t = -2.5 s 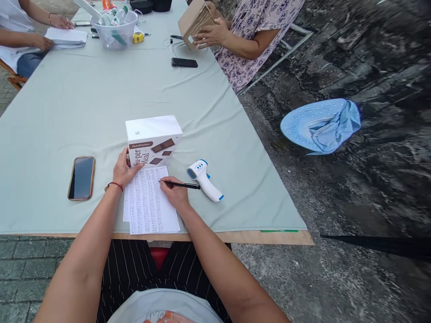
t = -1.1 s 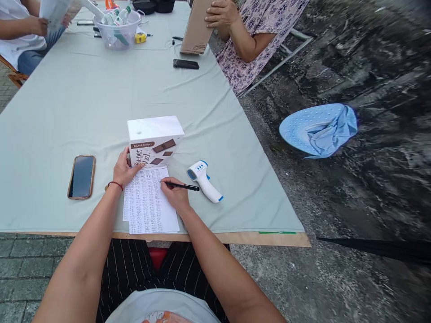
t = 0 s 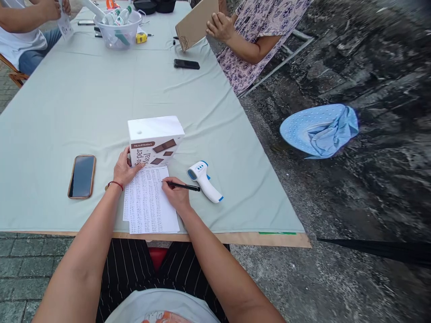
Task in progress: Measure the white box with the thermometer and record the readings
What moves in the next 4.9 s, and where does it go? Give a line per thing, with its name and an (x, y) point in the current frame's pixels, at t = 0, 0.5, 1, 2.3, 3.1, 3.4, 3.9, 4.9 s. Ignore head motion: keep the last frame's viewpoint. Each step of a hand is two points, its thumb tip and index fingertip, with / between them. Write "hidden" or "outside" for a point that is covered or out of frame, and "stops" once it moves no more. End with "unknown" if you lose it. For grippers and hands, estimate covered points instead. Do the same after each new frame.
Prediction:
white Super Meal box: (155, 141) (153, 140) (148, 141) (148, 143) (147, 143) (144, 142) (145, 140) (156, 142)
black pen: (181, 186) (185, 193) (173, 190) (173, 190) (173, 190) (173, 190) (173, 190) (176, 185)
white and blue infrared thermometer: (204, 181) (204, 181) (204, 181) (161, 148) (190, 168) (217, 177) (197, 175) (202, 182)
left hand: (145, 164)/(135, 149) (142, 160)/(132, 147) (136, 156)/(129, 146) (133, 155)/(131, 149) (133, 154)/(131, 149) (131, 153)/(130, 149) (133, 156)/(124, 142) (138, 161)/(132, 145)
right hand: (164, 182)/(162, 183) (176, 179)/(171, 175) (184, 181)/(170, 171) (155, 151)/(153, 154) (182, 174)/(179, 178) (205, 186)/(200, 190) (191, 180)/(201, 174) (173, 185)/(174, 172)

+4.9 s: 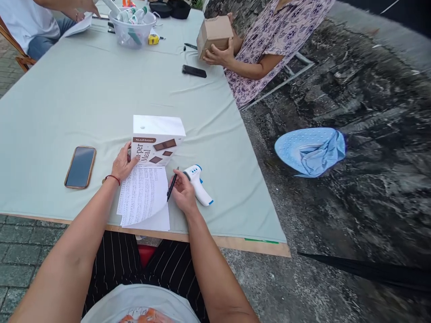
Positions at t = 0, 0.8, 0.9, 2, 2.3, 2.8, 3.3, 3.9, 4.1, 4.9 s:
black pen: (172, 184) (180, 188) (179, 188) (177, 189) (179, 189) (178, 188) (179, 188) (180, 192) (170, 191) (158, 208)
white and blue infrared thermometer: (198, 185) (198, 185) (198, 185) (198, 185) (198, 185) (198, 185) (198, 185) (198, 185) (198, 185) (190, 176)
right hand: (169, 184)/(171, 172) (164, 185)/(162, 185) (164, 185)/(162, 185) (163, 185)/(162, 186) (164, 185)/(162, 186) (164, 185)/(162, 186) (165, 185)/(163, 186) (169, 182)/(165, 180) (169, 184)/(165, 174) (185, 180)/(187, 179)

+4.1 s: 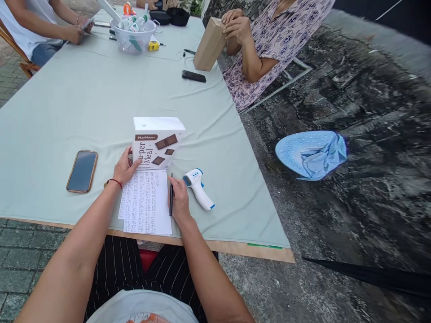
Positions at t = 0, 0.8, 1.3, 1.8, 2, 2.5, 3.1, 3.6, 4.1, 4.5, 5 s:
white Super Meal box: (158, 144) (153, 148) (145, 144) (148, 146) (147, 145) (141, 137) (148, 140) (152, 142) (154, 142) stops
black pen: (171, 195) (159, 212) (159, 212) (159, 212) (159, 212) (159, 212) (159, 212) (159, 212) (158, 194) (183, 190) (180, 191)
white and blue infrared thermometer: (198, 188) (191, 180) (156, 169) (155, 171) (154, 171) (190, 180) (186, 181) (191, 187) stops
left hand: (140, 160)/(132, 146) (133, 155)/(127, 146) (128, 152)/(131, 149) (129, 153)/(133, 150) (128, 153)/(132, 149) (128, 153)/(118, 141) (132, 156)/(128, 146) (136, 161)/(129, 150) stops
right hand: (170, 188)/(166, 177) (186, 184)/(188, 182) (151, 175)/(149, 174) (149, 176)/(149, 177) (149, 177)/(149, 178) (183, 185)/(175, 186) (180, 187)/(189, 180) (171, 186)/(163, 181) (169, 191)/(164, 191) (165, 187)/(165, 186) (163, 188)/(162, 189)

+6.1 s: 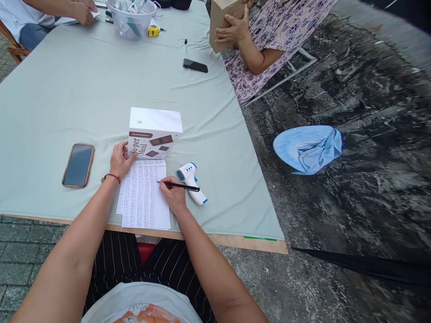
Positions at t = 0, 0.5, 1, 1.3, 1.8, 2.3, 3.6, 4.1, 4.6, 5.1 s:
white Super Meal box: (154, 134) (154, 133) (154, 133) (154, 134) (148, 133) (146, 134) (145, 142) (146, 142) (145, 141) (141, 138)
black pen: (179, 186) (179, 185) (179, 186) (180, 185) (177, 183) (164, 191) hidden hidden hidden (173, 192)
white and blue infrared thermometer: (191, 182) (191, 182) (191, 182) (191, 182) (191, 182) (191, 182) (157, 164) (157, 163) (165, 165) (194, 175)
right hand: (162, 183)/(161, 184) (162, 183)/(162, 184) (162, 183)/(161, 184) (163, 184)/(162, 184) (161, 182)/(160, 183) (168, 182)/(157, 175) (153, 169)/(153, 179) (151, 168)/(152, 178) (160, 173)/(156, 179) (185, 184)/(180, 181)

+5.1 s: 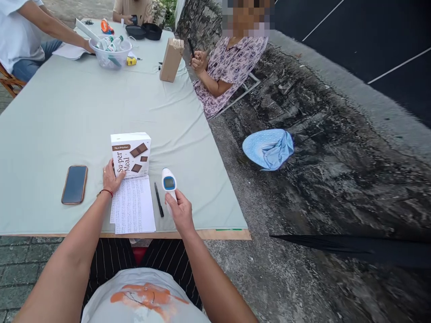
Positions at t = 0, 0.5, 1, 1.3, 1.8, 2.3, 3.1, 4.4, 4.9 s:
white Super Meal box: (131, 156) (139, 160) (136, 155) (134, 154) (135, 155) (140, 156) hidden (142, 155) (142, 155)
right hand: (167, 193)/(164, 191) (173, 190)/(179, 188) (161, 194)/(157, 187) (157, 192)/(158, 184) (150, 195)/(148, 194) (150, 197)/(149, 198) (151, 198)/(149, 199) stops

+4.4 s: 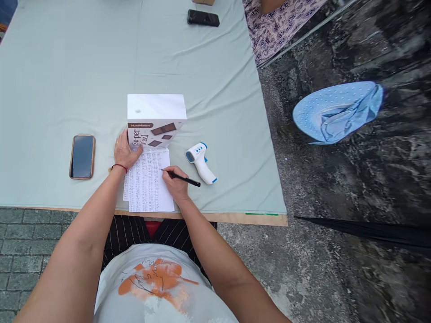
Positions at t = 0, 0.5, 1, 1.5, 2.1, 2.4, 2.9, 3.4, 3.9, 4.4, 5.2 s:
white Super Meal box: (155, 121) (155, 121) (156, 122) (149, 125) (146, 128) (145, 129) (145, 127) (146, 127) (143, 126) (147, 125) (153, 125)
black pen: (182, 178) (183, 178) (187, 181) (174, 176) (172, 175) (172, 175) (172, 175) (172, 175) (172, 175) (172, 175) (178, 177)
white and blue infrared thermometer: (200, 163) (200, 163) (200, 163) (200, 163) (182, 143) (159, 131) (160, 129) (163, 134) (195, 174) (187, 163) (196, 167)
left hand: (140, 147)/(132, 131) (140, 146)/(132, 131) (144, 146)/(130, 125) (132, 136)/(131, 134) (131, 137)/(130, 133) (130, 138)/(130, 135) (131, 138)/(131, 135) (134, 139)/(130, 135) (134, 138)/(130, 134) (141, 143)/(131, 134) (141, 145)/(131, 128)
right hand: (166, 173)/(164, 173) (168, 173)/(166, 173) (172, 169)/(169, 169) (178, 167)/(165, 161) (178, 153)/(174, 157) (155, 137)/(155, 142) (155, 135)/(156, 141) (157, 140)/(157, 143) (190, 182)/(186, 178) (182, 171)/(191, 164) (179, 168)/(172, 160)

